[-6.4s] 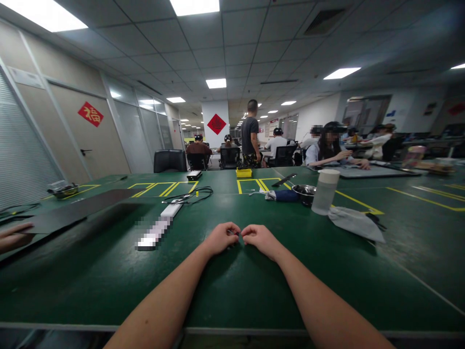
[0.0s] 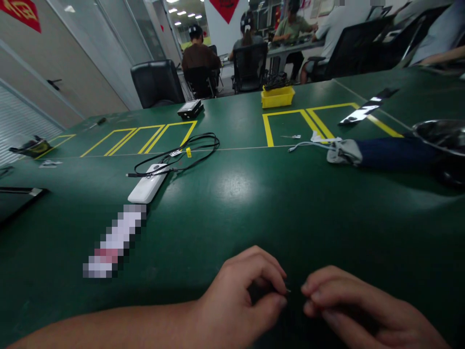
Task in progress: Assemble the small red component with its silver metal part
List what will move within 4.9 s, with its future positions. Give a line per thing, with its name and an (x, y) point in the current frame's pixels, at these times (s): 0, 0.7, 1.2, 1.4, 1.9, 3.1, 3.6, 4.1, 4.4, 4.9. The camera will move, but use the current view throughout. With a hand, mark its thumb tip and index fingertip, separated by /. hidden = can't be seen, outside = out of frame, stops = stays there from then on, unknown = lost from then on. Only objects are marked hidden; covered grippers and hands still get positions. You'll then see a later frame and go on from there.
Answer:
small silver metal part: (283, 291) (274, 287) (288, 311) (279, 315) (299, 345) outside outside outside (288, 343) (287, 328)
left hand: (279, 300)/(287, 297) (283, 299)/(294, 291) (300, 333)/(304, 306) (302, 344)/(305, 313) outside/(303, 318) outside outside outside/(301, 322) (293, 333)/(287, 287) outside/(294, 314)

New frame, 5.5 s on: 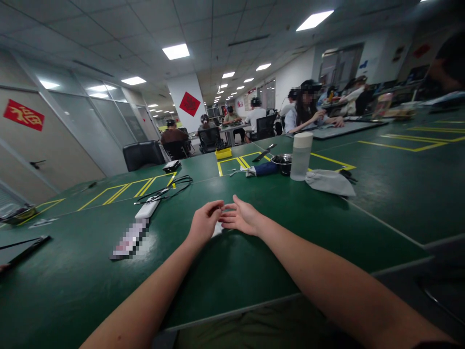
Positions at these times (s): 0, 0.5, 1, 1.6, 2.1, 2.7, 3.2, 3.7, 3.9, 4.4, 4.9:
small red component: hidden hidden hidden (300, 194) (300, 194) (240, 209) (227, 221) (226, 221) (228, 218) (218, 220) (220, 220)
left hand: (220, 212)/(224, 205) (226, 219)/(224, 196) (197, 209)/(193, 200) (195, 207)/(192, 200) (194, 204)/(195, 199) (202, 207)/(206, 206) (228, 233)/(227, 228) (224, 228)/(229, 226) (218, 226)/(223, 220) (223, 224)/(226, 217) (224, 223)/(227, 217)
right hand: (234, 196)/(225, 206) (270, 179)/(266, 188) (340, 174)/(316, 176) (352, 176)/(322, 173) (309, 169)/(293, 180) (250, 186)/(239, 203) (234, 224)/(236, 225) (233, 223)/(231, 223) (235, 221)/(231, 222) (230, 223)/(226, 220) (229, 221)/(227, 218)

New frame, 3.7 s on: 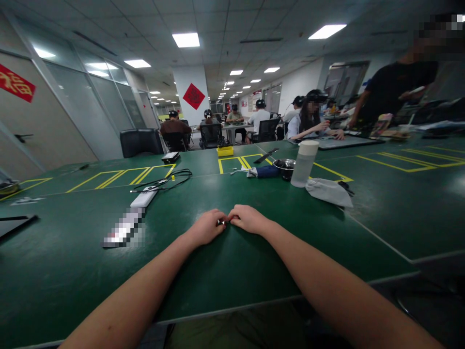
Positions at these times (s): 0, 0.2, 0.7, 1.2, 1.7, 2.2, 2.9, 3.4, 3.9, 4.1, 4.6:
left hand: (223, 226)/(228, 224) (217, 223)/(222, 218) stops

